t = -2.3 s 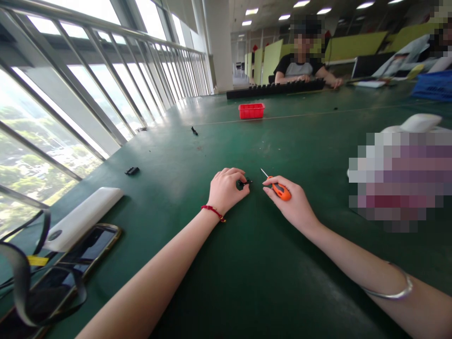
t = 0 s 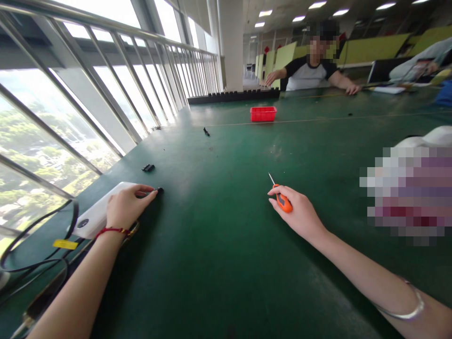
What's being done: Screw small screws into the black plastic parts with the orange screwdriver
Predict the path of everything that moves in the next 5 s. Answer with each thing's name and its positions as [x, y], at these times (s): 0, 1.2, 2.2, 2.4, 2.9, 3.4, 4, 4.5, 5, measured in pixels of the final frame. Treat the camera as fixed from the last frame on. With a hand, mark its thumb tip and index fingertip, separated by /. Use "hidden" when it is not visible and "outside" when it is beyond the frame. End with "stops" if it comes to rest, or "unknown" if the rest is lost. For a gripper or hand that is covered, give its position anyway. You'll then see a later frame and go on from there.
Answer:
orange and black screwdriver: [280, 196] [288, 197] [290, 196] [291, 189] [287, 199] [285, 199] [288, 194] [286, 199] [290, 197]
small black plastic part: [158, 192] [249, 182] stops
left hand: [158, 192]/[153, 192] [252, 184]/[256, 183] stops
right hand: [272, 201]/[269, 199] [279, 199]/[284, 198] [278, 194]/[284, 191] [284, 194]/[297, 179] [278, 197]/[289, 179] [276, 200]/[279, 192] [280, 199]/[292, 178] [277, 199]/[284, 187] [283, 195]/[285, 188]

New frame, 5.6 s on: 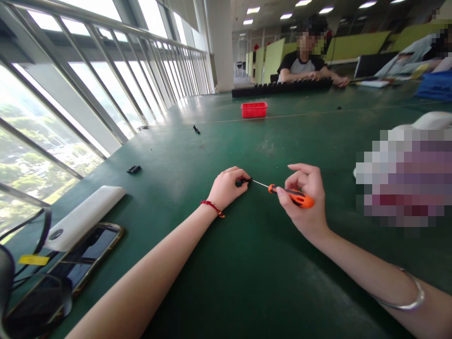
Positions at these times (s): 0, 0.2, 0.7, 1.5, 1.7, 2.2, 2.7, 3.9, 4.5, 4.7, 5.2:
right hand: [276, 191]/[285, 175] [277, 189]/[283, 178] [274, 192]/[283, 177] [273, 191]/[275, 189] [277, 191]/[286, 175] [273, 192]/[277, 185] [275, 191]/[277, 183] [272, 192]/[279, 179] [275, 190]/[277, 184] [275, 189]/[277, 186] [275, 192]/[281, 179]

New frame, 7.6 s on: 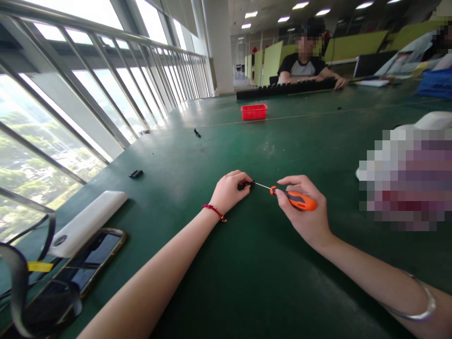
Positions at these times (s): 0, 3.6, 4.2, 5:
orange and black screwdriver: [286, 196] [344, 161] [274, 181] [271, 184]
small black plastic part: [245, 185] [248, 184] [248, 181] [254, 186]
left hand: [247, 186]/[252, 185] [249, 187]/[254, 185] [251, 185]/[254, 183] [258, 188]/[259, 187]
right hand: [277, 193]/[280, 188] [339, 143]/[317, 150] [264, 186]/[263, 182] [265, 190]/[263, 186]

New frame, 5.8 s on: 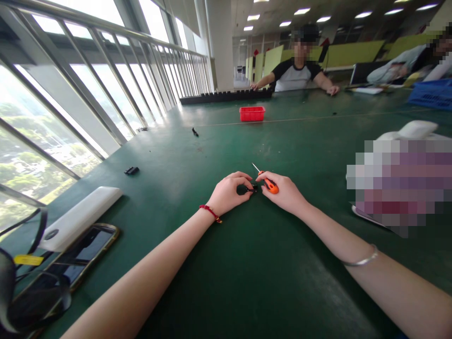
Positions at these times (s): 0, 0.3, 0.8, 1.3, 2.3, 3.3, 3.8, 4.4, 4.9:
orange and black screwdriver: [268, 182] [267, 181] [268, 182] [268, 182] [267, 182] hidden hidden [276, 205] [285, 193]
small black plastic part: [251, 190] [241, 186] [160, 178] [153, 186] [155, 185] [245, 184] stops
left hand: [250, 193]/[253, 193] [243, 187]/[245, 186] [164, 181]/[162, 178] [152, 187]/[149, 185] [157, 187]/[154, 186] [248, 186]/[253, 184] stops

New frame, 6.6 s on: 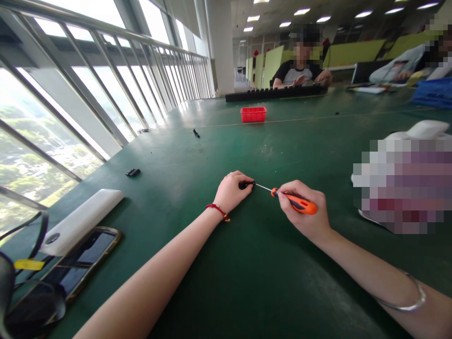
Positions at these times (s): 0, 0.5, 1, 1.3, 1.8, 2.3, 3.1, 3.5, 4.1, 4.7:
right hand: [279, 195]/[279, 199] [280, 196]/[280, 199] [280, 194]/[281, 199] [281, 195]/[281, 199] [279, 195]/[280, 199] [282, 192]/[292, 181] [279, 195]/[285, 184] [279, 195]/[284, 185] [281, 193]/[286, 187] [277, 197]/[280, 191]

